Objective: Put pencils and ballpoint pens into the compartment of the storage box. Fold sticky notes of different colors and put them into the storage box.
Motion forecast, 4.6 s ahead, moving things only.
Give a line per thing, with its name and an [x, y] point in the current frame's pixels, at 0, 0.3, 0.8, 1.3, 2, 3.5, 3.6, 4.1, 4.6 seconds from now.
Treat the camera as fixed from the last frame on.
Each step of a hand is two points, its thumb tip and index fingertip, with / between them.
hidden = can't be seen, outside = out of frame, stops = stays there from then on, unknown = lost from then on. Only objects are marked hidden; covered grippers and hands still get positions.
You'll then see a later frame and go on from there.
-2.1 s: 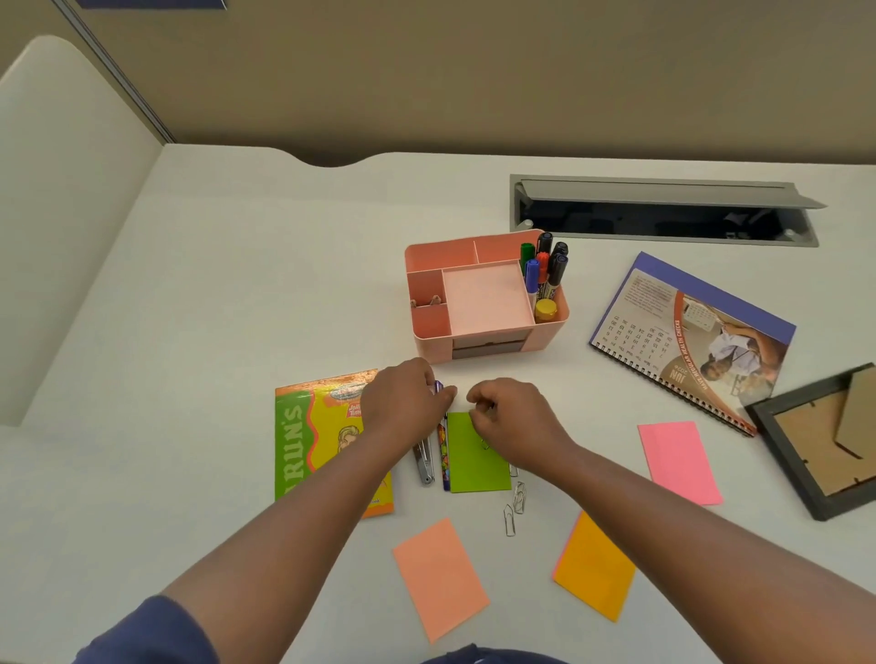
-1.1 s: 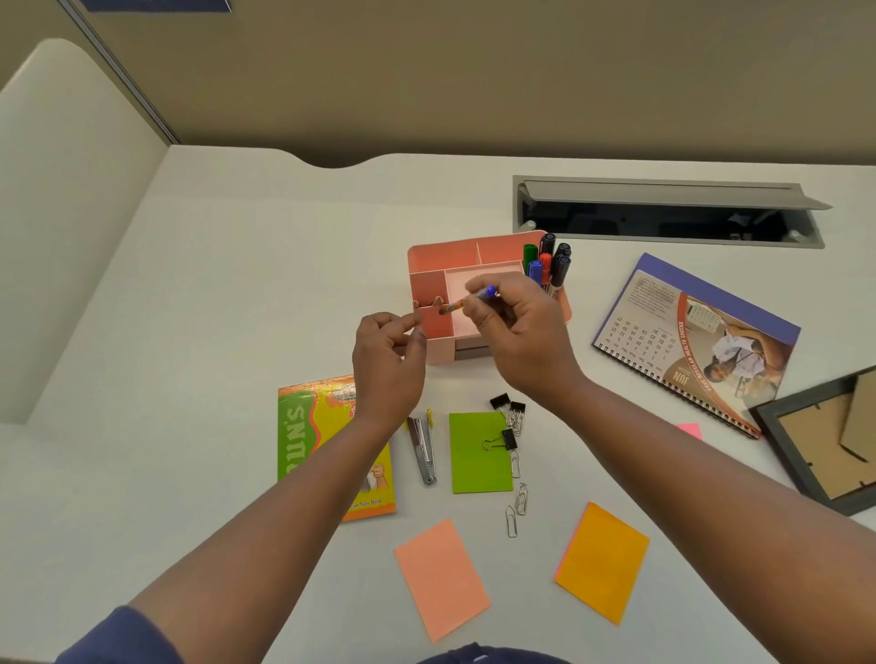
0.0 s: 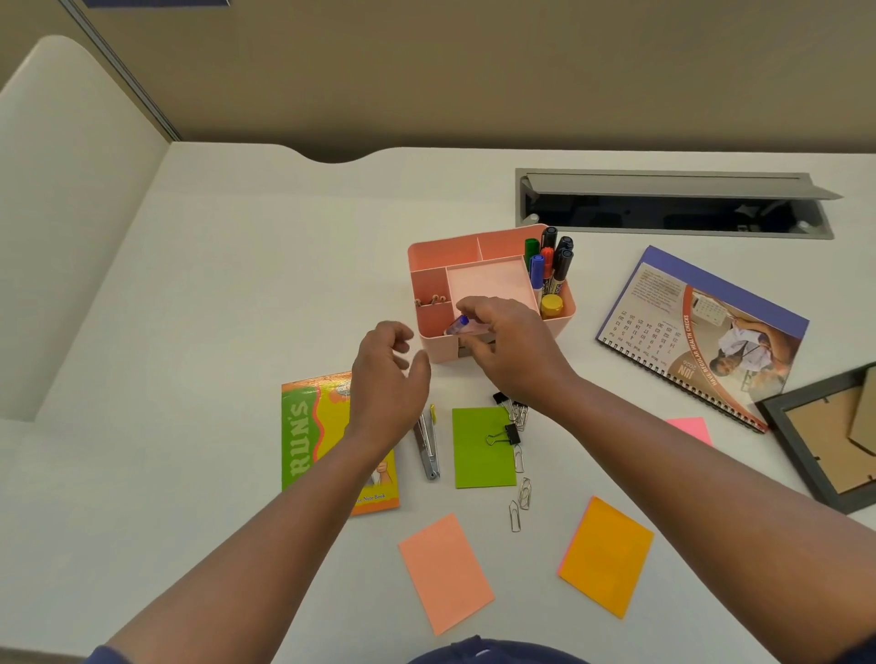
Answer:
yellow and silver stapler: [427, 444] [429, 444] [428, 357] [428, 327] [419, 324] [432, 317] stops
black binder clip: [509, 434] [509, 434] [509, 434] [509, 434] [509, 434] [509, 434] [509, 434] [512, 433] [558, 441]
left hand: [423, 351]/[416, 336] [439, 415]/[419, 399] [428, 361]/[424, 341] [426, 341]/[421, 299] [421, 339]/[400, 306] [432, 331]/[417, 312] [433, 331]/[417, 316] [477, 442]/[467, 397] [477, 456]/[462, 409]
right hand: [466, 332]/[459, 299] [452, 334]/[457, 309] [455, 319]/[452, 317] [456, 319]/[452, 314] [456, 319]/[453, 311] [458, 325]/[456, 294] [463, 332]/[467, 289] [509, 435]/[507, 422] [556, 451]/[557, 436]

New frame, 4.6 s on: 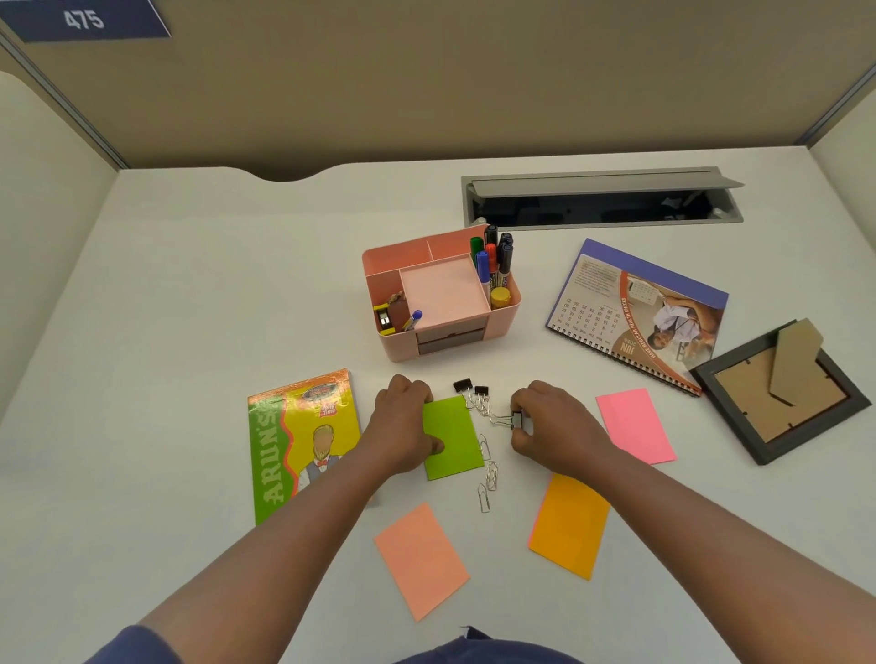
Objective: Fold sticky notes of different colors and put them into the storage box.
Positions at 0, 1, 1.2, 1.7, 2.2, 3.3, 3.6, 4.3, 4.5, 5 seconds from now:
green sticky note pad: [452, 438] [466, 534] [464, 554] [463, 526] [458, 512] [454, 506] [467, 517] [464, 520] [463, 521] [458, 531]
peach sticky note pad: [422, 561] [429, 579] [429, 584] [422, 521] [423, 513] hidden hidden hidden hidden hidden
orange sticky note pad: [571, 523] [571, 523] [571, 523] [571, 523] [571, 523] [574, 540] [572, 549] [566, 598] [561, 594] [542, 592]
left hand: [444, 445]/[426, 402] [423, 567]/[399, 519] [426, 577]/[399, 520] [419, 488]/[425, 480] [404, 455]/[444, 456] [424, 461]/[435, 450] [437, 467]/[449, 460] [438, 472]/[454, 469] [437, 473]/[453, 471] [434, 483]/[449, 477]
right hand: [516, 431]/[516, 417] [478, 508]/[476, 506] [477, 534]/[476, 530] [485, 510]/[473, 496] [484, 494]/[478, 463] [557, 519]/[576, 465] [556, 523]/[572, 485] [555, 572]/[549, 521] [548, 554]/[551, 528] [543, 547]/[555, 539]

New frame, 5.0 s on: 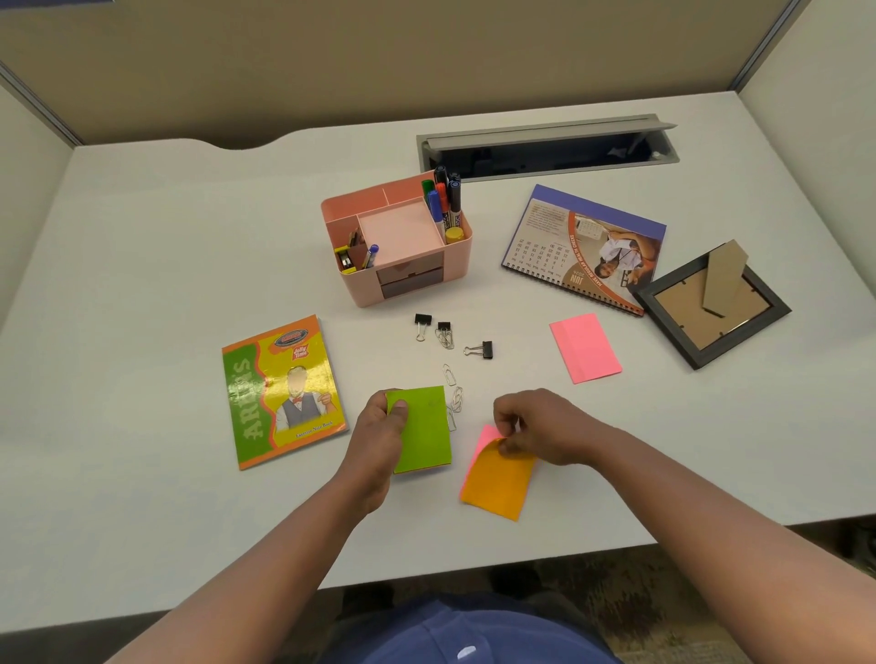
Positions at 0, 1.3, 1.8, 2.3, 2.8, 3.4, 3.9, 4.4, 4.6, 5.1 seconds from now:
green sticky note pad: [420, 430] [494, 452] hidden hidden hidden hidden hidden hidden hidden hidden
orange sticky note pad: [498, 475] [463, 427] [457, 417] [461, 416] [445, 404] [429, 402] [457, 342] [529, 393] stops
pink sticky note pad: [586, 348] [586, 348] [586, 348] [573, 351] [540, 346] [457, 365] [473, 368] [528, 399] stops
left hand: [402, 403]/[415, 398] [460, 403]/[463, 383] [450, 399]/[447, 379] [453, 398]/[451, 379] [433, 388]/[432, 372] [418, 351]/[431, 345] [465, 365]/[466, 343] [499, 411]/[515, 392] [502, 409]/[511, 384] [497, 408]/[502, 389]
right hand: [504, 450]/[512, 438] [457, 377]/[455, 377] [547, 355]/[554, 334] [564, 369]/[603, 347] [563, 337]/[555, 347] [477, 361]/[471, 351] [490, 374]/[490, 348] [539, 414]/[540, 380] [536, 417]/[535, 385] [540, 410]/[539, 389]

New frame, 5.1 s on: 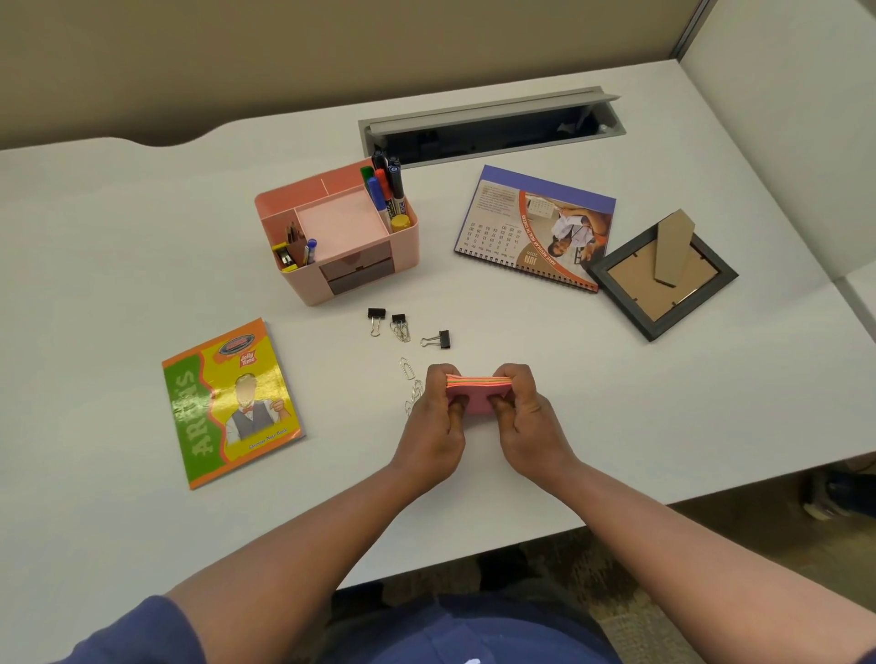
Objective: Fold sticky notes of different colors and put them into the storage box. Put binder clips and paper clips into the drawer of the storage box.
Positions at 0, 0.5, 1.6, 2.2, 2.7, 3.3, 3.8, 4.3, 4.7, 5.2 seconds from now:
pink sticky note pad: [479, 394] [450, 312] [324, 101] [337, 159] [330, 176] [334, 178] [345, 180] stops
clear plastic drawer: [363, 278] [363, 278] [363, 278] [363, 278] [363, 278] [363, 278] [363, 278] [360, 279] [360, 281] [371, 305]
left hand: [455, 399]/[458, 380] [421, 327]/[438, 307] [349, 211]/[287, 134] [357, 241]/[289, 157] [357, 242]/[290, 156] [356, 239]/[291, 156] [322, 205]/[289, 163] [318, 270]/[278, 202] stops
right hand: [498, 397]/[495, 377] [469, 322]/[471, 294] [351, 77]/[332, 78] [350, 138]/[348, 150] [339, 156]/[338, 160] [344, 168]/[330, 169] [374, 248]/[363, 246] [386, 297]/[365, 268] [391, 298]/[370, 284] [403, 332]/[382, 324]

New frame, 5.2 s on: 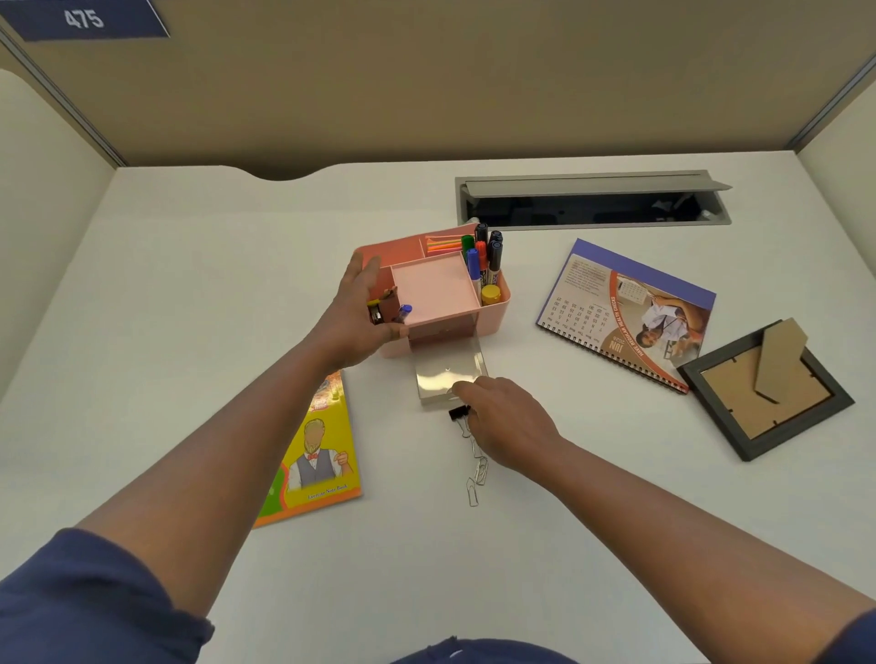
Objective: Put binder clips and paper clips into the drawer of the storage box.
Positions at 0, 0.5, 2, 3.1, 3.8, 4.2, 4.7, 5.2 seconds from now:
black binder clip: hidden [512, 416] [475, 369] [467, 371] stops
black binder clip: [458, 413] [460, 412] [433, 363] [431, 372] stops
black binder clip: [473, 398] [473, 398] [473, 398] [469, 403] [475, 400] [477, 425] [472, 430] [474, 419]
left hand: [402, 334]/[375, 257] [450, 418]/[446, 409] [437, 366]/[443, 352] [471, 417]/[470, 411] [470, 415]/[472, 414] [472, 419]/[469, 418] [483, 445]/[470, 433] [480, 424]/[474, 414]
right hand: [478, 406]/[457, 393] [517, 420]/[508, 401] [474, 377]/[478, 363] [491, 416]/[489, 418] [483, 420]/[487, 418] [497, 429]/[495, 423] [495, 432]/[490, 427] [500, 419]/[492, 398]

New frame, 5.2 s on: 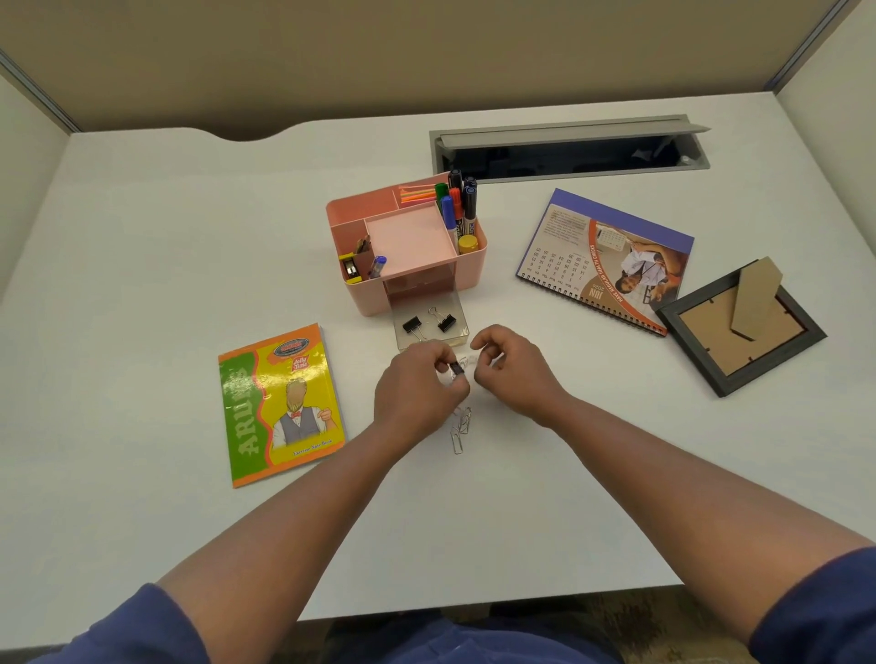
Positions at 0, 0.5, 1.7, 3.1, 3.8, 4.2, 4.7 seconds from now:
black binder clip: [456, 368] [422, 333] hidden hidden hidden hidden hidden
clear plastic drawer: [430, 323] [430, 323] [426, 290] hidden hidden hidden hidden
clear plastic drawer: [419, 281] [419, 281] [419, 281] [424, 279] [424, 279] [424, 281] [434, 305]
left hand: [461, 372]/[455, 363] [435, 331]/[402, 314] [406, 297]/[343, 275] [394, 257]/[354, 261] [397, 262]/[359, 264] [397, 260]/[361, 263] [405, 267]/[355, 269]
right hand: [481, 368]/[473, 348] [461, 347]/[479, 292] [445, 284]/[476, 253] [424, 266]/[414, 282] [420, 282]/[413, 288] [417, 282]/[411, 294] [428, 318]/[426, 324]

